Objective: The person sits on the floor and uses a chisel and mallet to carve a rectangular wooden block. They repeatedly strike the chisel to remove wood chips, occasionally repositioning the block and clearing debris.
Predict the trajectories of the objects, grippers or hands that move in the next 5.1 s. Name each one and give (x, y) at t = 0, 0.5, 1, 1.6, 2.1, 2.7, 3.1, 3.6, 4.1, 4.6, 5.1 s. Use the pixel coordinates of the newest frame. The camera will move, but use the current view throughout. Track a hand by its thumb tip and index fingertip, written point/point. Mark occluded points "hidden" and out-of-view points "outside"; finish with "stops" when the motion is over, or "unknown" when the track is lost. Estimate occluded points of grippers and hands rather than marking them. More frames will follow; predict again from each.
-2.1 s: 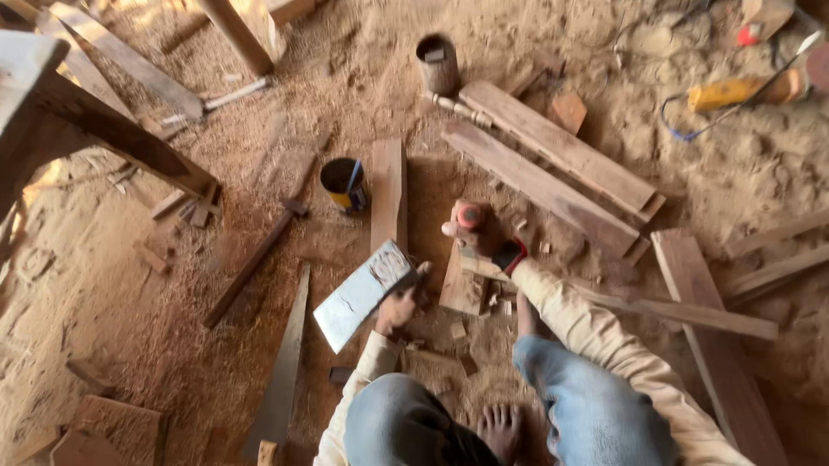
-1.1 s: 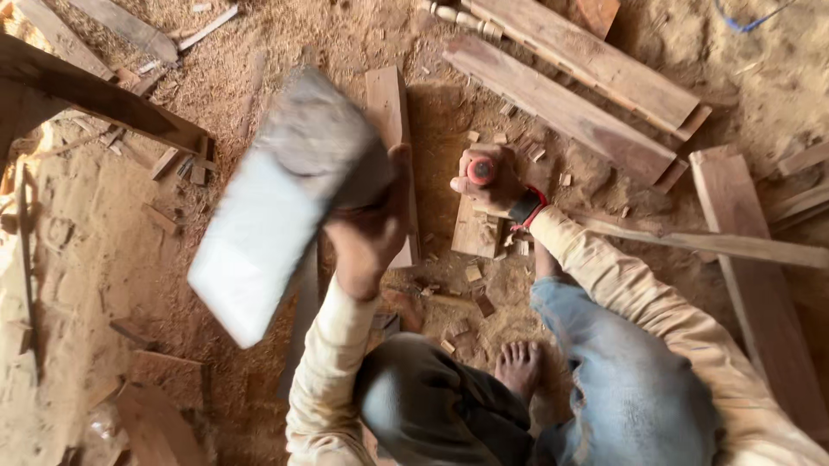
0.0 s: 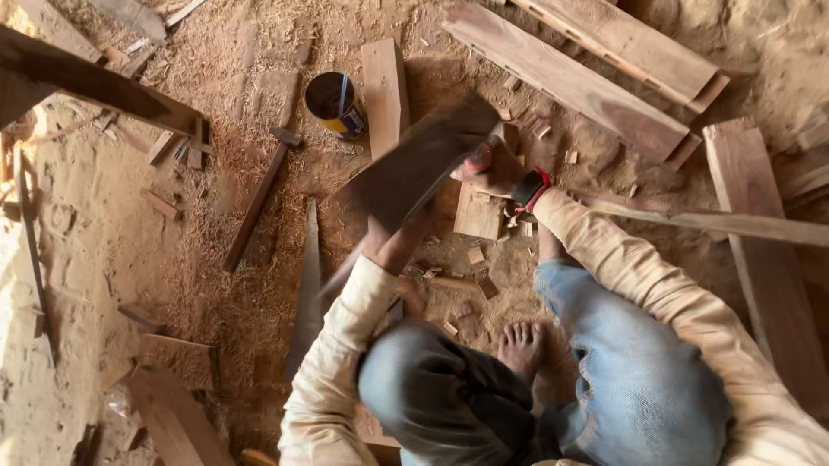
metal adze with long handle: (417, 162) (370, 212) (362, 208) (363, 206) (361, 206) (359, 208) (357, 209) (360, 211) (265, 192) (288, 179) (311, 185)
orange-handled chisel: (478, 159) (499, 124) (498, 120) (507, 121) (492, 124) (495, 128) (522, 130) (497, 133) (487, 154) (479, 166) (480, 171)
left hand: (429, 200)/(428, 180) (450, 207)/(443, 195) (428, 192)/(429, 180) (437, 192)/(433, 204) (436, 187)/(428, 206) (434, 190)/(426, 207) (433, 190)/(425, 209) (434, 195)/(424, 209) (388, 194)/(388, 179) (409, 181)/(397, 157) (403, 194)/(400, 179)
right hand: (455, 177)/(462, 169) (469, 126)/(479, 130) (471, 121)/(486, 123) (475, 116)/(491, 128) (462, 123)/(476, 132) (467, 126)/(483, 135) (497, 117)/(505, 128) (471, 131)/(487, 138) (457, 161)/(472, 149) (451, 184)/(471, 175) (459, 190)/(476, 181)

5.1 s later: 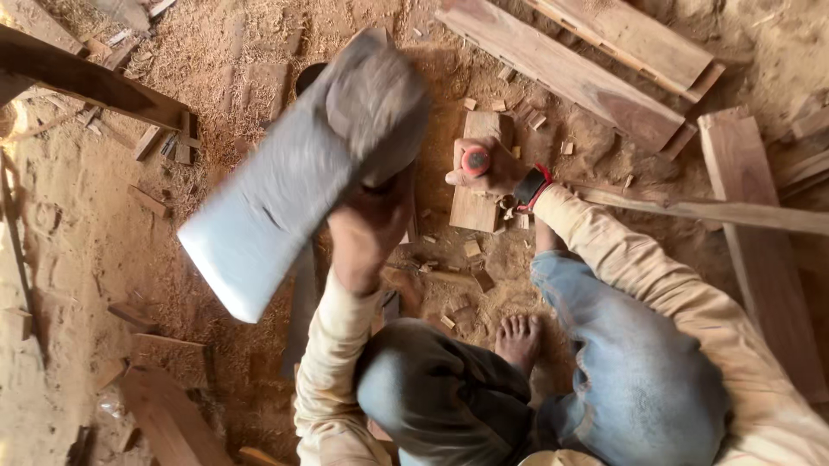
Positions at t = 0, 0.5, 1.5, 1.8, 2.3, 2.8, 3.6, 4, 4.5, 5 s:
metal adze with long handle: (306, 175) (347, 186) (386, 200) (354, 225) (367, 213) (366, 211) (373, 213) (377, 216) (376, 219) (374, 224)
orange-handled chisel: (475, 162) (478, 166) (573, 86) (608, 150) (605, 176) (614, 173) (576, 83) (492, 126) (503, 128) (471, 156)
long wooden plank with slotted edge: (661, 205) (661, 205) (661, 205) (661, 205) (651, 172) (662, 178) (635, 205) stops
left hand: (400, 183)/(396, 168) (424, 193)/(419, 192) (444, 208)/(437, 188) (428, 201)/(416, 183) (435, 196)/(437, 177) (440, 195)/(432, 182) (409, 187)/(433, 168) (444, 206)/(443, 183) (447, 207)/(450, 188) (446, 216)/(453, 192)
right hand: (454, 181)/(471, 172) (457, 190)/(465, 172) (582, 38)/(592, 48) (591, 169)/(603, 155) (605, 191)/(593, 139) (601, 202)/(589, 171) (586, 84)/(577, 57) (470, 122)/(477, 125) (477, 113)/(489, 127) (441, 158)/(458, 160)

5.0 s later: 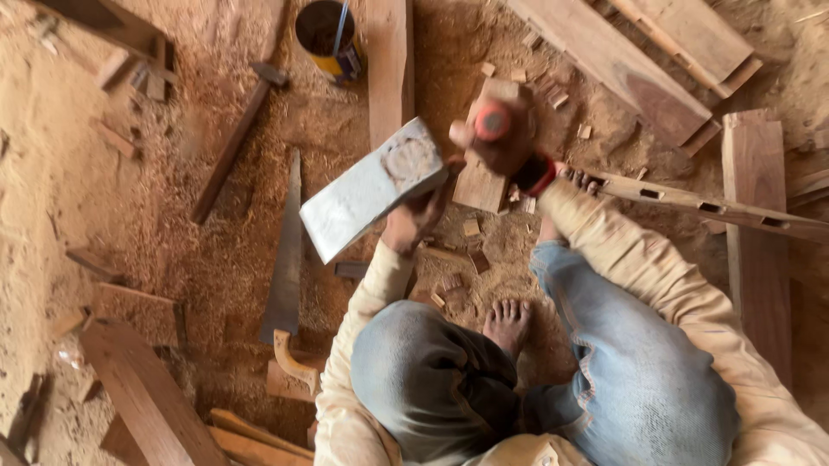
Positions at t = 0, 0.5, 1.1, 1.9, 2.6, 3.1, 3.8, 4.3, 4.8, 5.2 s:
metal adze with long handle: (376, 189) (433, 142) (376, 175) (400, 154) (443, 161) (375, 213) (356, 208) (328, 221) (435, 147) (363, 195)
orange-handled chisel: (491, 126) (491, 137) (491, 148) (489, 155) (500, 125) (512, 90) (526, 101) (480, 111) (500, 106) (516, 101)
left hand: (454, 189)/(465, 163) (442, 177)/(434, 157) (426, 189)/(424, 181) (437, 191)/(423, 195) (434, 193)/(430, 195) (447, 198)/(453, 171) (437, 171)/(430, 180) (424, 188)/(413, 178) (432, 175)/(423, 151) (444, 186)/(448, 162)
right hand: (458, 124)/(475, 128) (459, 163)/(456, 150) (471, 167)/(471, 149) (471, 166)/(478, 163) (468, 177)/(465, 162) (518, 86)/(509, 66) (493, 90)/(511, 102) (444, 115)/(466, 121) (478, 118)/(475, 110) (484, 93)/(500, 102)

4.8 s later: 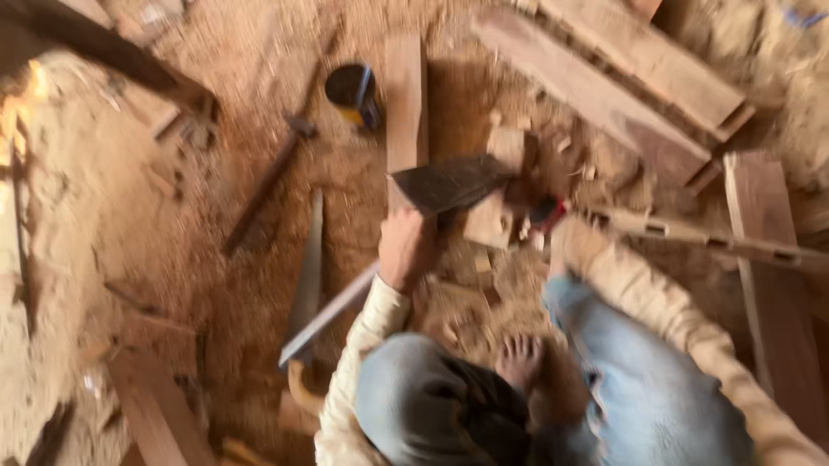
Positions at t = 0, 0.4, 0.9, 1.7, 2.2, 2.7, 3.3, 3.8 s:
metal adze with long handle: (447, 185) (380, 228) (374, 224) (346, 222) (387, 196) (443, 180) (377, 222) (361, 211)
orange-handled chisel: (506, 148) (522, 144) (511, 144) (499, 173) (498, 179) (498, 189) (587, 153) (592, 136)
left hand: (444, 210)/(436, 188) (455, 221)/(460, 199) (452, 198)/(438, 212) (450, 220)/(446, 196) (467, 184)/(471, 167) (459, 201)/(453, 193) (459, 189)/(442, 175) (437, 190)/(421, 174)
right hand: (488, 160)/(485, 153) (491, 137)/(506, 145) (482, 140)/(502, 147) (469, 178)/(484, 175) (473, 193)/(472, 180) (473, 199)/(479, 186) (663, 90)/(637, 114) (589, 186)/(607, 195)

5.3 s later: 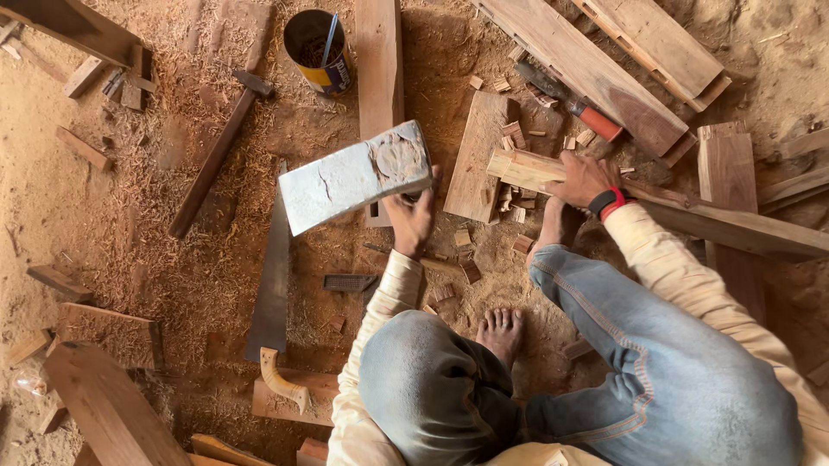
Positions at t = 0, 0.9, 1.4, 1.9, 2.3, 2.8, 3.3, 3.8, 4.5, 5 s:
metal adze with long handle: (356, 177) (475, 180) (464, 177) (473, 181) (458, 153) (461, 128) (473, 124) (478, 109) (472, 143) (473, 135)
long wooden plank with slotted edge: (661, 206) (663, 200) (656, 201) (661, 202) (644, 197) stops
left hand: (433, 179)/(417, 160) (464, 209)/(461, 217) (458, 216)/(467, 227) (460, 226)/(464, 236) (454, 212)/(462, 219) (454, 198)/(461, 205) stops
right hand: (546, 185)/(570, 172) (533, 186)/(558, 164) (532, 186)/(554, 170) (525, 193)/(545, 165) stops

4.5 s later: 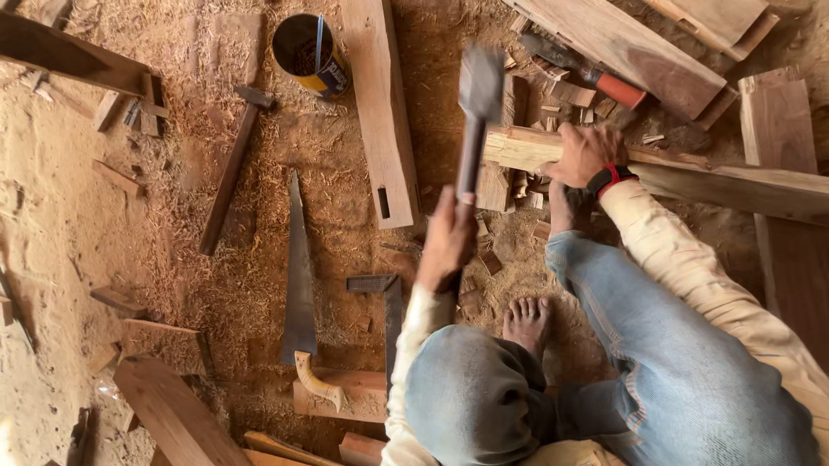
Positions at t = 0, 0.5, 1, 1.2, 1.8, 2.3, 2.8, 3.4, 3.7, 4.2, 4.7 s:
metal adze with long handle: (474, 133) (473, 126) (468, 122) (464, 124) (440, 97) (461, 139) (462, 124) (458, 121) (485, 155) (467, 136) (466, 129)
left hand: (467, 195)/(479, 199) (464, 192)/(472, 198) (462, 190)/(472, 199) (462, 184)/(469, 195) (440, 189)/(451, 189) (458, 191)/(461, 205) (459, 190)/(469, 195) (453, 195)/(462, 202) (473, 198)/(479, 205) (465, 198)/(473, 205) (463, 196)/(472, 201)
right hand: (544, 166)/(565, 142) (544, 168)/(564, 141) (541, 167)/(560, 141) (540, 166)/(557, 125) (545, 170)/(563, 146) (538, 158)/(557, 129) (540, 164)/(560, 135) (544, 166)/(562, 139) (543, 169)/(564, 142) stops

